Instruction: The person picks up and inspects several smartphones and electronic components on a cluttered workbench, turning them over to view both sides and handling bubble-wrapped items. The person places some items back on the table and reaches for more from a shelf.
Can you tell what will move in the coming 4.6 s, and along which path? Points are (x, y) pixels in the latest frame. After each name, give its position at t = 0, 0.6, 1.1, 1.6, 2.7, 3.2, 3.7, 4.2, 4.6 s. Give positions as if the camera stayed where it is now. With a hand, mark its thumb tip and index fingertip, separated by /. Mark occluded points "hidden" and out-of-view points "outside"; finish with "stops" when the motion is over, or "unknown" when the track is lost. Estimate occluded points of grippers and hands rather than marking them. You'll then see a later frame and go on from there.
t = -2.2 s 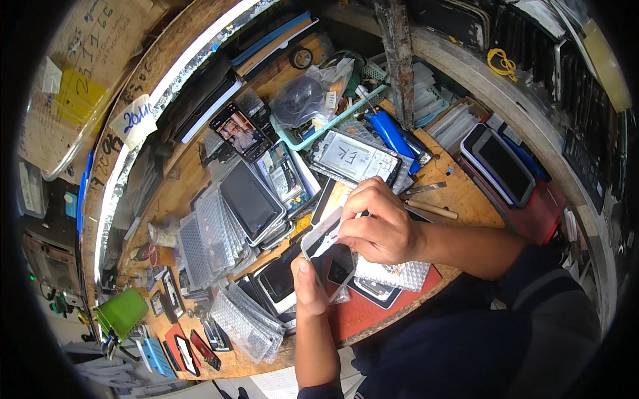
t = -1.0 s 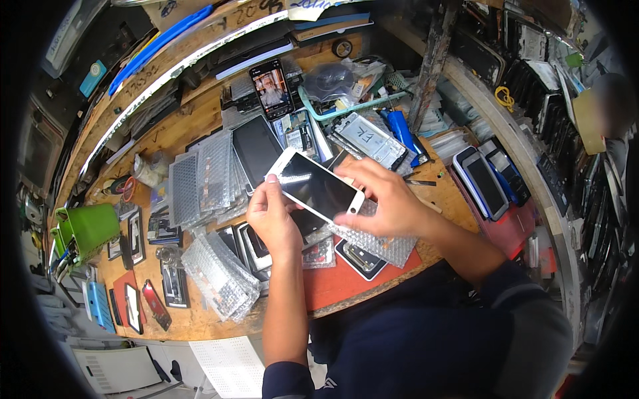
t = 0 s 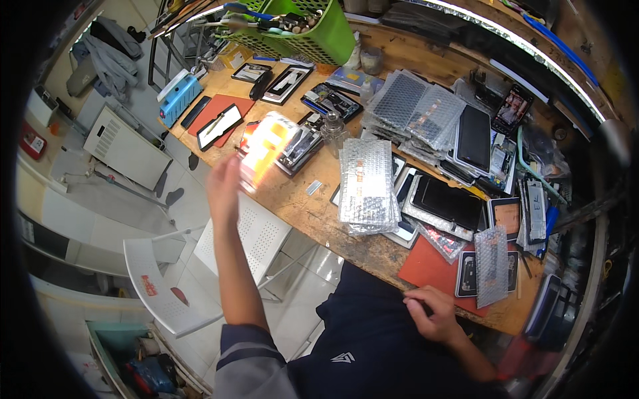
bubble wrap sleeve: (491, 265) (491, 265) (488, 266) (487, 280) (509, 265) (525, 271) stops
gray-backed phone screen with orange flex cable: (491, 265) (491, 265) (487, 266) (482, 279) (458, 237) (495, 263) (500, 265) (497, 262) (487, 258)
left hand: (236, 159)/(240, 154) (211, 149)/(207, 147) (443, 266)/(445, 254) (457, 244)/(459, 243) (428, 226)/(431, 214) (455, 290)/(468, 287) (448, 263)/(453, 256) (459, 282)/(462, 272) (457, 273)/(463, 263)
right hand: (412, 301)/(411, 294) (439, 303)/(451, 292) (489, 287)/(501, 273) (505, 283)/(496, 279) (523, 281)/(523, 275) (498, 275)/(492, 260) (504, 276)/(497, 263) (503, 279)/(495, 260) (468, 289)/(499, 260)

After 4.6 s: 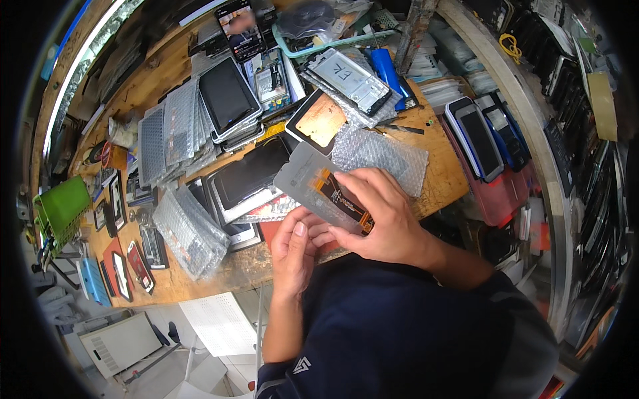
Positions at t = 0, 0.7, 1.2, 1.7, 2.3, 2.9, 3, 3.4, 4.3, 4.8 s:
bubble wrap sleeve: (381, 158) (381, 158) (381, 158) (381, 158) (381, 158) (381, 158) (381, 158) (387, 161) (296, 179) (320, 175)
gray-backed phone screen with orange flex cable: (321, 190) (306, 200) (308, 195) (300, 194) (329, 212) (340, 207) (346, 203) (422, 154) (357, 202) (320, 180)
left hand: (314, 225)/(318, 204) (286, 208)/(294, 197) (314, 208)/(299, 182) (306, 211)/(295, 188) (324, 203)/(332, 198) (311, 184)/(331, 195) (304, 175)/(312, 181) (379, 191)/(395, 143) (298, 172)/(255, 147) (302, 180)/(281, 154)
right hand: (339, 229)/(340, 176) (350, 220)/(345, 218) (352, 211)/(345, 215) (352, 210)/(342, 214) (348, 217)/(342, 221) (357, 203)/(352, 211) (364, 199)/(356, 205) (433, 151)/(418, 143) (365, 199)/(371, 200) (339, 175)/(329, 173)

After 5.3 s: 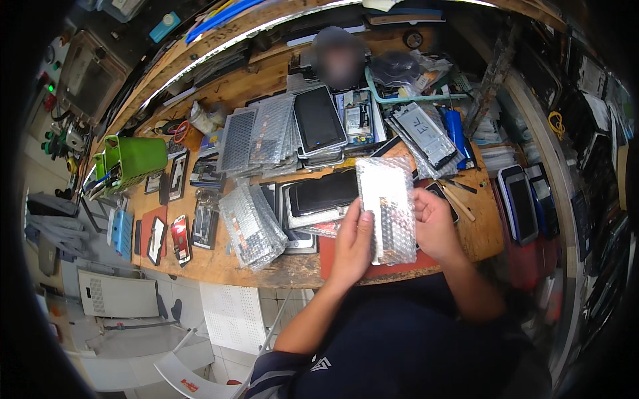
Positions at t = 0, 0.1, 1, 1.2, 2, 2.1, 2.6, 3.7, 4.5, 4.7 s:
bubble wrap sleeve: (386, 209) (385, 212) (252, 134) stops
gray-backed phone screen with orange flex cable: (386, 211) (385, 212) (252, 134) stops
silver phone frame with handwritten letters: (424, 135) (424, 135) (424, 135) (424, 135) (424, 135) (422, 132) (433, 119) (356, 205) (353, 212) (345, 211)
black and silver phone frame: hidden hidden hidden hidden hidden hidden (417, 132) (424, 140) (378, 198) (363, 206)
left hand: (369, 213)/(368, 194) (379, 215)/(375, 197) (227, 133)/(212, 120) (279, 194)/(265, 164) (381, 238)/(375, 201) (373, 224)/(368, 192) (354, 234)/(347, 213) (344, 216)/(360, 200) (346, 217)/(368, 198) (361, 218)/(369, 203)
right hand: (394, 215)/(394, 201) (390, 217)/(389, 201) (456, 223)/(455, 219) (464, 216)/(464, 210) (448, 177)/(460, 158) (435, 162)/(451, 139) (437, 142)/(447, 126) (437, 173)/(446, 145) (401, 232)/(411, 200) (386, 244)/(393, 213)

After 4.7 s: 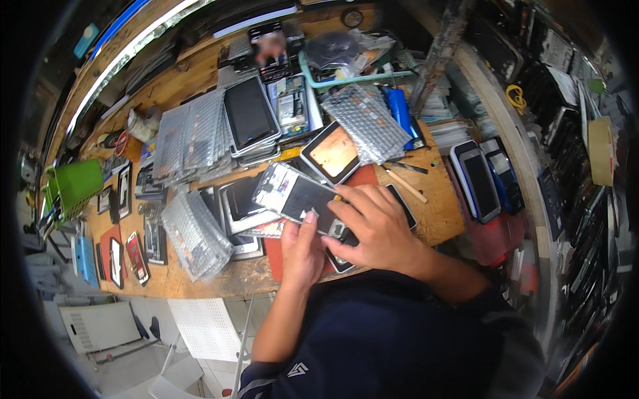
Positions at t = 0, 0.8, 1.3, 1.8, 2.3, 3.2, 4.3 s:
silver phone frame with handwritten letters: (286, 208) (251, 207) hidden hidden hidden hidden hidden
black and silver phone frame: (303, 202) (257, 197) (177, 97) hidden hidden hidden hidden
left hand: (302, 215)/(311, 197) (247, 204)/(250, 191) (169, 87)/(174, 86) (181, 89)/(184, 88) (189, 94)/(187, 92) (230, 71)/(224, 60) (256, 288)/(256, 282)
right hand: (333, 240)/(336, 206) (376, 155)/(398, 124) (413, 216)/(419, 203) (422, 233)/(422, 230) (421, 238)/(422, 235) (425, 228)/(427, 222) (304, 34)/(305, 39)

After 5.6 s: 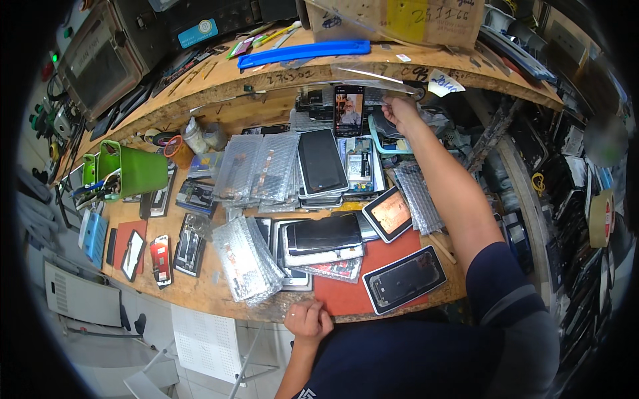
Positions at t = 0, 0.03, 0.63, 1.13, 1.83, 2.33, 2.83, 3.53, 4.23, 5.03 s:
bubble-wrapped phone screen: (417, 198) (417, 198) (417, 198) (416, 187) (350, 256) (341, 261) (345, 258) (343, 265) (339, 270) (346, 262)
bubble-wrapped phone screen with wide orange cable: hidden hidden hidden hidden (423, 193) (425, 193) (401, 218) (382, 232) (374, 241) (354, 254)
left hand: (320, 309)/(319, 303) (320, 309)/(319, 303) (316, 311)/(318, 305) (315, 313)/(317, 307) (349, 267)/(338, 245) (326, 269)/(328, 252) (329, 263)/(334, 248) (333, 262)/(334, 248) (327, 262)/(334, 248) (341, 267)/(337, 252)
right hand: (383, 96)/(383, 98) (381, 96)/(382, 98) (406, 107)/(403, 107) (414, 211)/(436, 177) (427, 225)/(437, 204) (437, 210)/(436, 207) (428, 247)/(423, 242) (411, 259)/(405, 253) (407, 263)/(401, 256) (391, 274)/(384, 267)

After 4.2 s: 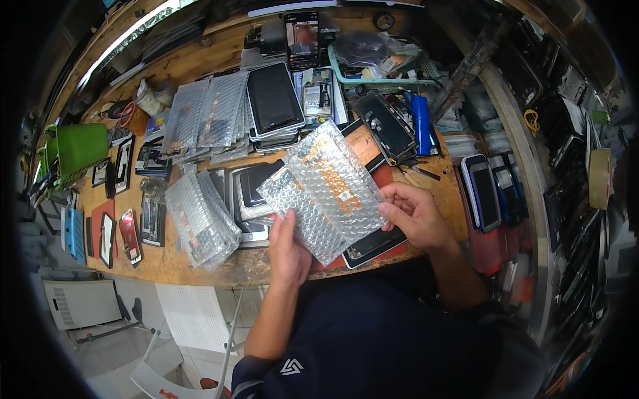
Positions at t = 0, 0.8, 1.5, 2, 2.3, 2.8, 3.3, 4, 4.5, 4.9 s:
bubble-wrapped phone screen: (303, 219) (308, 210) (292, 218) (288, 220) (285, 223) (303, 212) (282, 190) (309, 203) (300, 184) (186, 86)
bubble-wrapped phone screen with wide orange cable: (337, 183) (316, 200) (294, 216) (291, 218) (288, 221) (303, 210) (283, 186) (312, 200) (302, 181) (186, 86)
dark teal phone screen panel: (383, 124) (383, 124) (380, 122) (402, 103) (383, 125) (375, 138) (281, 182) (310, 196) (301, 183) (186, 84)
black phone screen panel with flex cable: hidden hidden hidden (393, 123) (393, 123) (393, 123) (393, 123) (387, 127) (306, 178) (187, 81)
left hand: (287, 211)/(296, 195) (302, 216)/(299, 198) (285, 216)/(280, 205) (272, 222)/(276, 209) (274, 225)/(274, 209) (284, 217)/(283, 197) (265, 185)/(261, 168) (299, 202)/(294, 182) (290, 177)/(285, 163) (177, 74)/(183, 64)
right hand: (379, 208)/(371, 200) (362, 221)/(353, 213) (387, 155)/(404, 130) (409, 136)/(417, 123) (387, 157)/(406, 135) (387, 174)/(401, 150) (347, 233)/(359, 197) (385, 157)/(402, 135) (330, 224)/(339, 178) (399, 218)/(408, 197)

